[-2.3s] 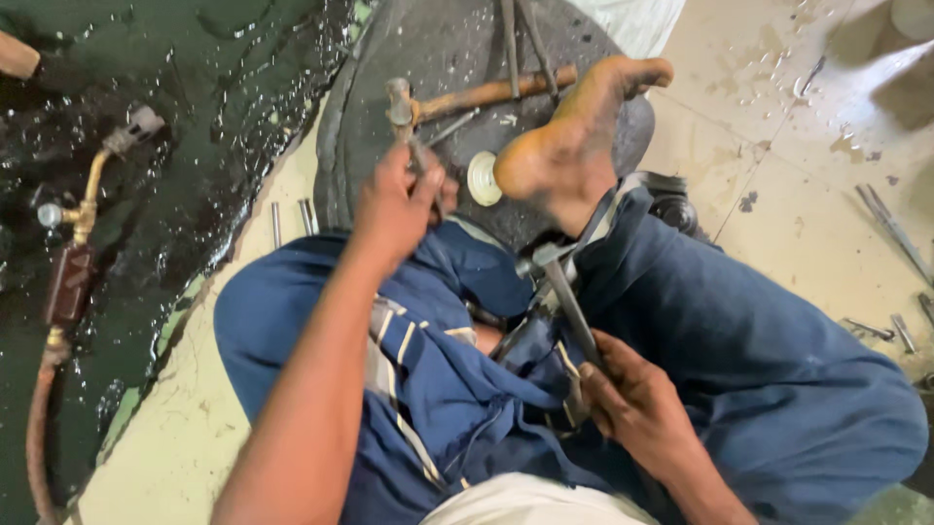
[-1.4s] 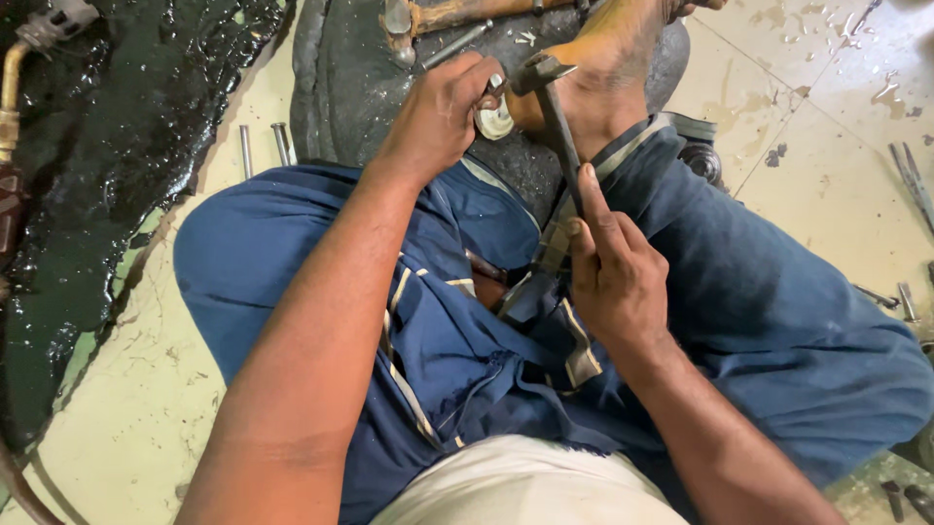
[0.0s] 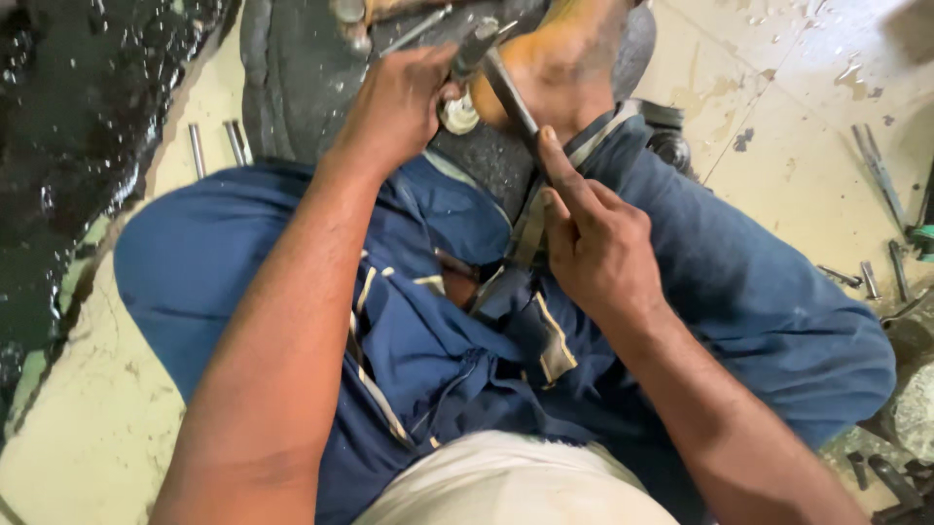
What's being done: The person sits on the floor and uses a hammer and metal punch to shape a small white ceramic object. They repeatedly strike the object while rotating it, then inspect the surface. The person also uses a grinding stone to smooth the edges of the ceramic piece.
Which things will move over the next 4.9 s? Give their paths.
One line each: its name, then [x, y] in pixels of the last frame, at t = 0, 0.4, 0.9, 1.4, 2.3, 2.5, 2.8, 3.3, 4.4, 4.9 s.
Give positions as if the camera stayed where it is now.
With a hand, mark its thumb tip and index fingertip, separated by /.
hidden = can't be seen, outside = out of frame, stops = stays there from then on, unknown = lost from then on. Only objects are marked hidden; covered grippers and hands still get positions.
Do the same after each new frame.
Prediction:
small dark-handled hammer: [533, 134] [572, 120] [557, 118] [568, 118] [545, 113] [593, 101] [576, 131] [586, 92] [537, 112] [539, 310]
thin metal punch: [450, 85] [458, 71] [443, 63] [456, 75] [456, 80] [457, 72] [459, 72] [458, 76] [455, 81] hidden
left hand: [447, 83]/[457, 55] [453, 83]/[453, 69] [459, 69]/[449, 66] [456, 84]/[452, 73] [455, 89]/[452, 74] [457, 85]/[455, 79] [455, 87]/[457, 78] [455, 88]/[457, 79] [460, 83]/[456, 74] [459, 121]/[469, 33]
right hand: [552, 201]/[554, 134] [566, 180]/[580, 122] [567, 187]/[581, 125] [576, 188]/[594, 132] [554, 163]/[562, 102] [578, 142]/[598, 77] [581, 145]/[594, 84] [576, 147]/[581, 85] [553, 158]/[551, 95] [541, 322]/[529, 293]

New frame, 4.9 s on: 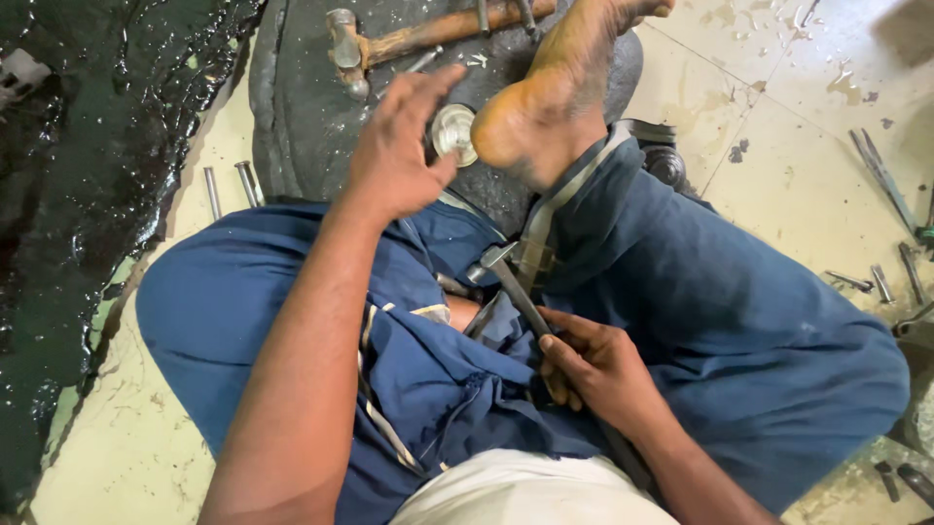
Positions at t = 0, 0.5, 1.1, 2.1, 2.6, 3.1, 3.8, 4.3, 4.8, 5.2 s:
white ridged round disc: [455, 134] [447, 114] [543, 352] [564, 381] [568, 387] [570, 376] [551, 358] [501, 129] [464, 131] [461, 128]
small dark-handled hammer: [540, 328] [537, 313] [532, 305] stops
thin metal punch: hidden hidden [525, 441] [501, 420] [469, 419] [489, 412] [468, 387] [348, 159] [415, 165] [406, 140]
left hand: [451, 151]/[454, 69] [441, 136]/[449, 73] [478, 308]/[560, 276] [523, 381]/[570, 349] [526, 401]/[552, 371] [526, 387]/[562, 322] [498, 343]/[541, 306] [368, 118]/[346, 87] [409, 158]/[420, 125] [406, 160]/[382, 91]
right hand: [543, 340]/[531, 311] [530, 332]/[533, 289] [622, 409]/[635, 329] [615, 414]/[627, 346] [640, 399]/[628, 343] [585, 453]/[591, 440] [573, 412]/[595, 346] [517, 112]/[512, 94] [472, 110]/[487, 114] [473, 96]/[491, 95]

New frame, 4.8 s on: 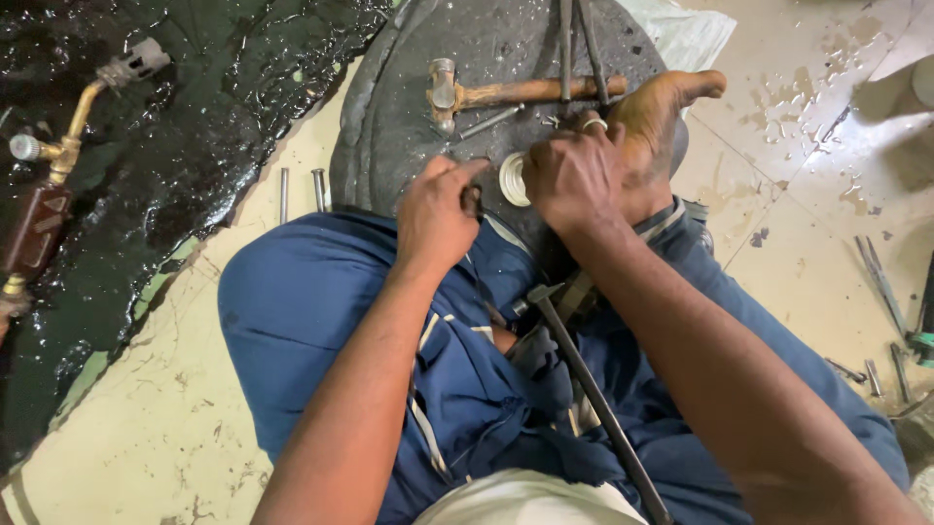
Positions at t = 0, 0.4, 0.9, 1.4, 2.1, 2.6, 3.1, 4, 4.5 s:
small dark-handled hammer: [595, 397] [595, 397] [595, 397] [615, 312] [581, 232] [582, 218] [608, 237] [605, 198] [596, 195]
thin metal punch: [473, 201] [471, 178] [469, 149] [516, 165] [510, 177] [514, 167] [519, 157] stops
left hand: [469, 194]/[485, 167] [462, 195]/[456, 133] [483, 167]/[482, 142] [512, 169]/[521, 150] [510, 171]/[519, 158] [509, 168]/[510, 158] [515, 173]/[513, 156] [516, 180]/[506, 162] [517, 178]/[502, 164]
right hand: [531, 163]/[542, 169] [534, 151]/[548, 153] [561, 320]/[574, 303] [611, 348]/[611, 310] [582, 283]/[595, 238] [588, 270]/[597, 221] [599, 258]/[598, 217] [605, 244]/[618, 203] [606, 248]/[607, 193]

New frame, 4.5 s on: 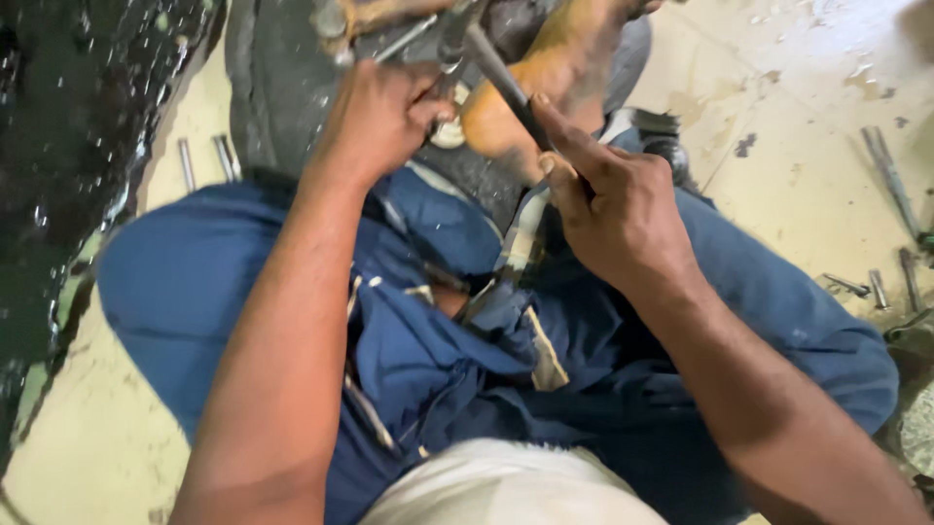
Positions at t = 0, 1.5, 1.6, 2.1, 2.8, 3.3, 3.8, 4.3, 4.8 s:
small dark-handled hammer: [525, 114] [579, 109] [575, 109] [599, 134] [544, 155] [543, 149] [530, 139] [554, 226] [551, 328]
thin metal punch: [445, 83] [431, 68] [442, 78] [459, 92] hidden hidden [449, 94] [385, 119] [385, 171]
left hand: [452, 105]/[433, 91] [437, 84]/[434, 76] [440, 100]/[433, 88] [450, 101]/[447, 88] [448, 108]/[445, 93] [450, 104]/[441, 93] [450, 104]/[431, 97] [408, 111]/[394, 130] [454, 150]/[471, 80]
right hand: [554, 177]/[545, 109] [581, 163]/[598, 90] [581, 186]/[595, 122] [597, 204]/[611, 151] [556, 212]/[557, 158] [551, 194]/[552, 133] [555, 193]/[551, 135] [577, 272]/[565, 226] [540, 299]/[518, 283]

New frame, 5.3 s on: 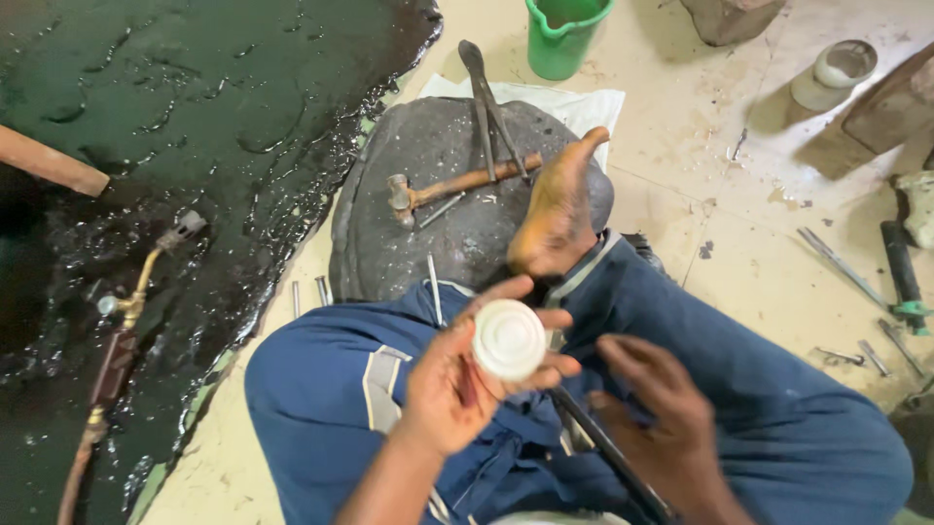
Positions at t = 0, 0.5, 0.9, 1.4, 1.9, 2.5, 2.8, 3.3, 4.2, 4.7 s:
white ridged round disc: [509, 340] [571, 434] [586, 440] [600, 435] [598, 433] [592, 460] [593, 471] [581, 471] [581, 432] [602, 452]
left hand: [460, 320]/[522, 285] [513, 390]/[565, 344] [543, 422]/[581, 369] [555, 435]/[582, 394] [574, 453]/[575, 429] [577, 459]/[588, 434] [580, 482]/[587, 461] [566, 481]/[576, 456] [549, 436]/[558, 394] [586, 488]/[579, 409]
right hand: [593, 400]/[605, 347] [605, 471]/[631, 393] [616, 454]/[635, 397] [646, 431]/[637, 399] [653, 437]/[637, 405] [641, 444]/[618, 424] [638, 451]/[615, 464] [618, 446]/[610, 466] [597, 466]/[607, 396] [624, 496]/[609, 393]

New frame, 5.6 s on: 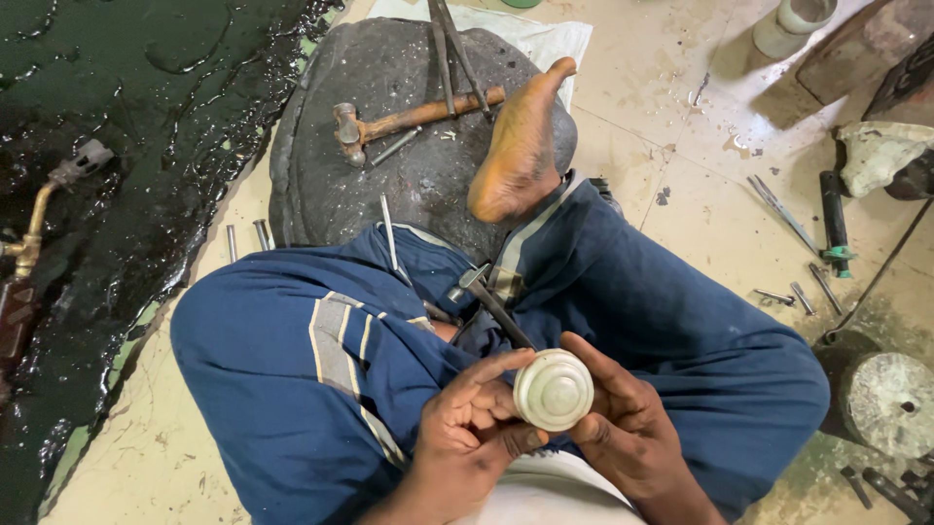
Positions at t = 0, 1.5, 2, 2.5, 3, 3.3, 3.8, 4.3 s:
white ridged round disc: [553, 389] [549, 392] [540, 389] [543, 391] [533, 384] [532, 384] [534, 383] [539, 389]
left hand: [545, 436]/[531, 356] [540, 442]/[523, 356] [542, 437]/[517, 361] [545, 433]/[523, 367] [548, 433]/[499, 361] [548, 433]/[497, 363] [541, 431]/[503, 363] [548, 445]/[513, 358]
right hand: [585, 420]/[569, 341] [580, 424]/[571, 353] [575, 410]/[558, 354] [574, 411]/[561, 356] [574, 403]/[561, 351] [574, 402]/[560, 353] [574, 405]/[563, 352] [579, 416]/[572, 361]

